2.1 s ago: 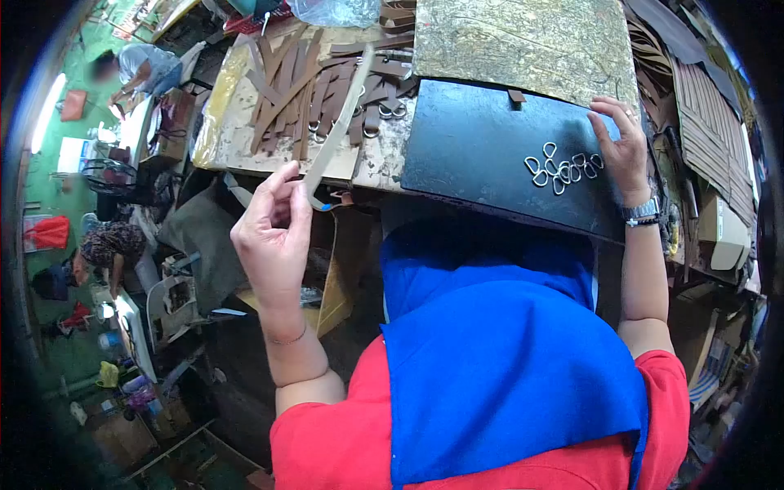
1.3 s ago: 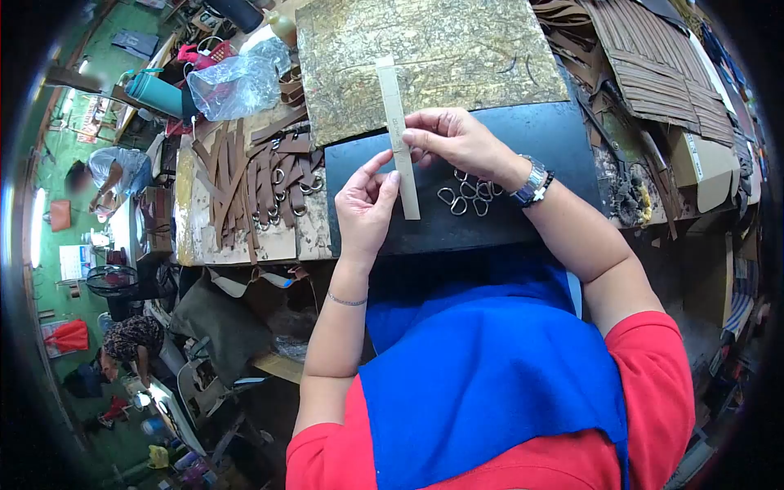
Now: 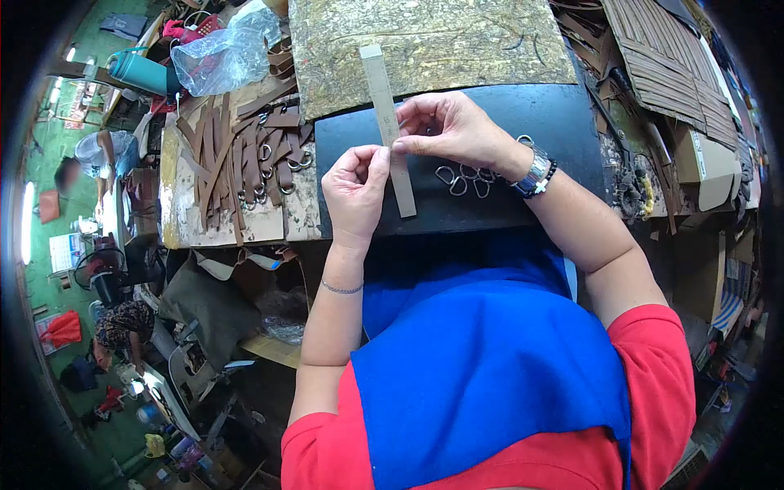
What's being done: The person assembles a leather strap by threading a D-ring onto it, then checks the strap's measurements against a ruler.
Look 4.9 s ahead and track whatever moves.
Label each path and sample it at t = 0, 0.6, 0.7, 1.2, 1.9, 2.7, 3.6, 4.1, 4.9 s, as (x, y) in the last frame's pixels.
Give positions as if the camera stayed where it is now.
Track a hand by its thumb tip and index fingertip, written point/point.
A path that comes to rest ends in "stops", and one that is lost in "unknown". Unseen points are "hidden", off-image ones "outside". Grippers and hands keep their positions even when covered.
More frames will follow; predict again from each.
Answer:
beige cardboard ruler strip: (388, 130) (386, 136) (385, 135) (381, 126) (350, 145) (352, 145) (348, 140) (381, 144) (404, 191)
left hand: (381, 150)/(385, 151) (382, 152)/(384, 157) (381, 151)/(383, 155) (384, 153)/(387, 151) (349, 151)/(350, 141) (355, 153)/(336, 129) (360, 151)/(319, 127) (395, 164)/(357, 126) (226, 179)/(227, 180)
right hand: (398, 148)/(388, 125) (396, 154)/(385, 129) (397, 154)/(384, 129) (395, 145)/(382, 125) (398, 149)/(384, 143) (397, 137)/(392, 131) (400, 167)/(396, 155) (395, 154)/(387, 144) (417, 198)/(406, 180)

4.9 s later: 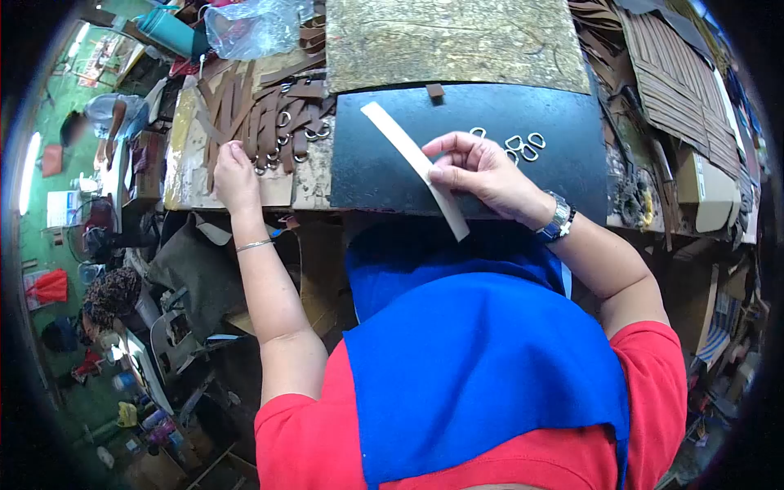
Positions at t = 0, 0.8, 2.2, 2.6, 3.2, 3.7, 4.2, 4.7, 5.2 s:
beige cardboard ruler strip: (420, 165) (472, 108) (441, 152) (443, 172) stops
brown leather strap with D-ring: hidden (399, 137) hidden (398, 157) stops
left hand: (240, 142)/(240, 143) (382, 141)/(380, 132) (374, 175)/(352, 139) (389, 200)/(371, 175) (435, 239)/(419, 194) unknown
right hand: (433, 173)/(422, 157) (484, 115)/(469, 105) (447, 146)/(444, 144) (454, 162)/(448, 159) (431, 160)/(426, 154) (435, 161)/(430, 157) (419, 163)/(412, 157) stops

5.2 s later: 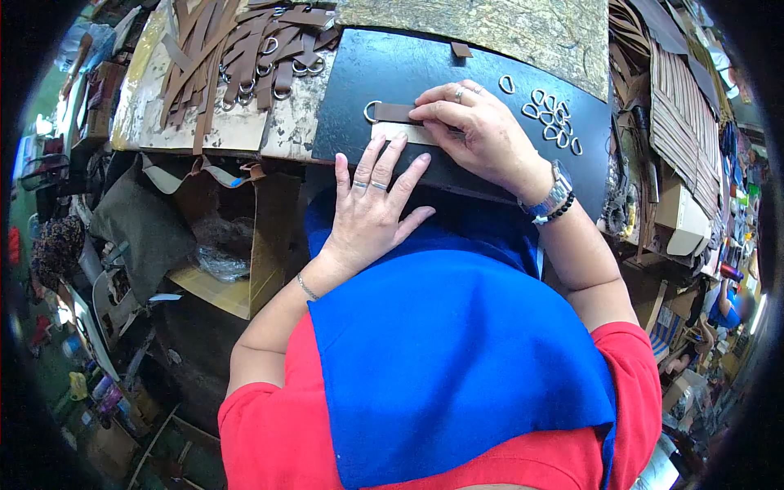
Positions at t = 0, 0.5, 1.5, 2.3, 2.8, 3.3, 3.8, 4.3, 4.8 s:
left hand: (428, 212)/(426, 160) (428, 214)/(425, 161) (423, 209)/(424, 159) (429, 214)/(428, 139) (426, 210)/(427, 138) (425, 210)/(428, 138) (426, 211)/(422, 143) stops
right hand: (430, 125)/(421, 118) (462, 140)/(459, 124) (497, 135)/(477, 120) (492, 136)/(470, 123) (487, 156)/(490, 140) (493, 141)/(481, 125) (472, 142)/(463, 128) stops

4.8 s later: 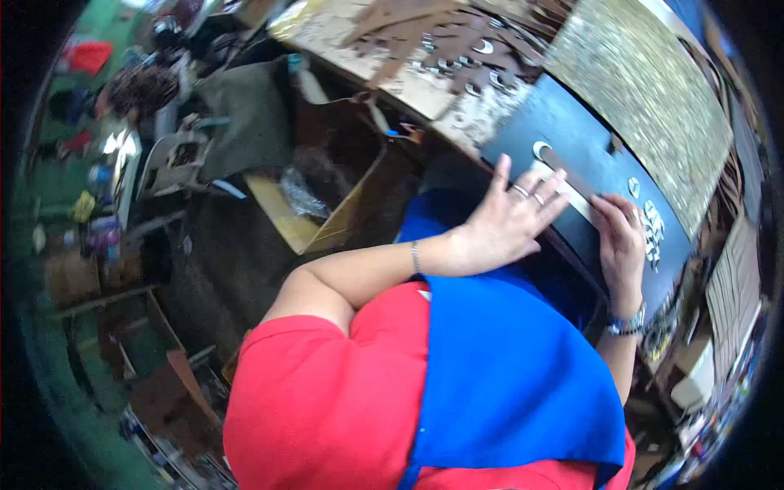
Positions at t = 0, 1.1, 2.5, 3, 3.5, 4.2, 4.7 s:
right hand: (598, 215)/(596, 201) (612, 219)/(611, 212) (600, 204)/(601, 195) stops

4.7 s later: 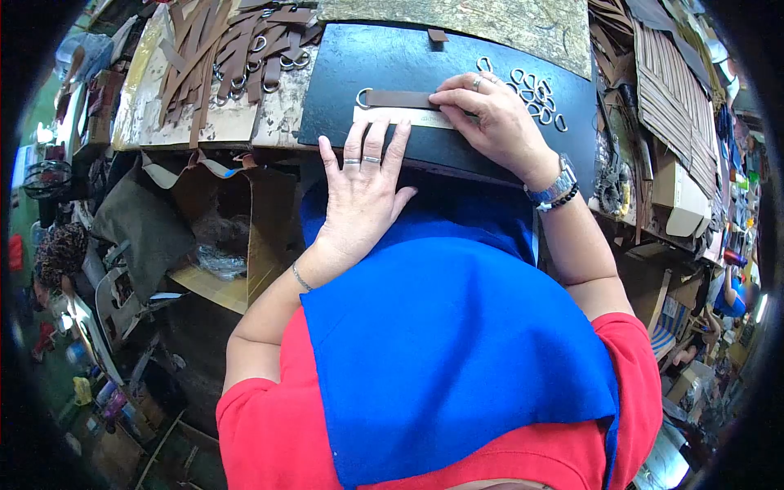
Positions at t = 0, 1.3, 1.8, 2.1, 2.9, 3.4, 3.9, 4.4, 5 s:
left hand: (410, 192)/(407, 122) (412, 187)/(403, 121) (409, 190)/(392, 118) (130, 198)/(124, 200) (104, 251)/(115, 250) (110, 252)/(119, 248) (111, 238)/(112, 244) (417, 198)/(410, 141) (424, 190)/(408, 128)
right hand: (446, 108)/(437, 101) (444, 111)/(433, 100) (440, 119)/(432, 100) (436, 117)/(430, 100) (438, 121)/(434, 104) (446, 112)/(435, 103) (447, 108)/(434, 99) (457, 97)/(449, 77) (448, 106)/(443, 79)

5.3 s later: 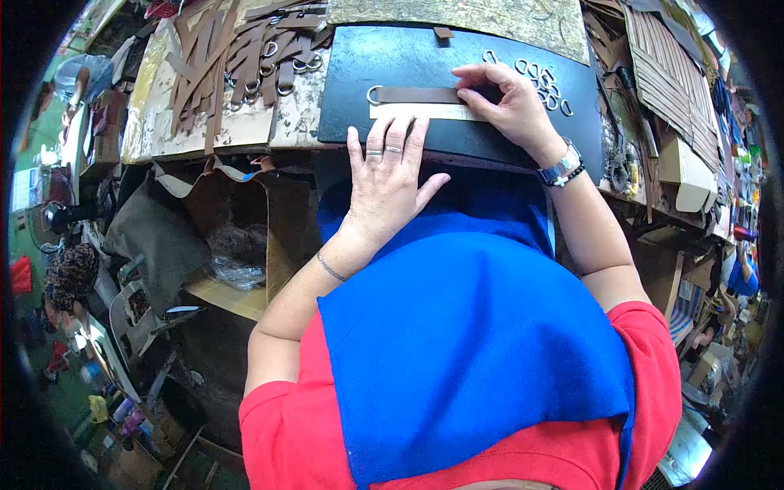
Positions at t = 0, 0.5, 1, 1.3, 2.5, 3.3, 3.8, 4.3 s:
right hand: (460, 96)/(454, 74) (460, 100)/(453, 75) (460, 100)/(453, 76) (459, 100)/(453, 77) (468, 94)/(455, 77) (477, 95)/(461, 89) (462, 110)/(464, 100) (463, 110)/(462, 100)

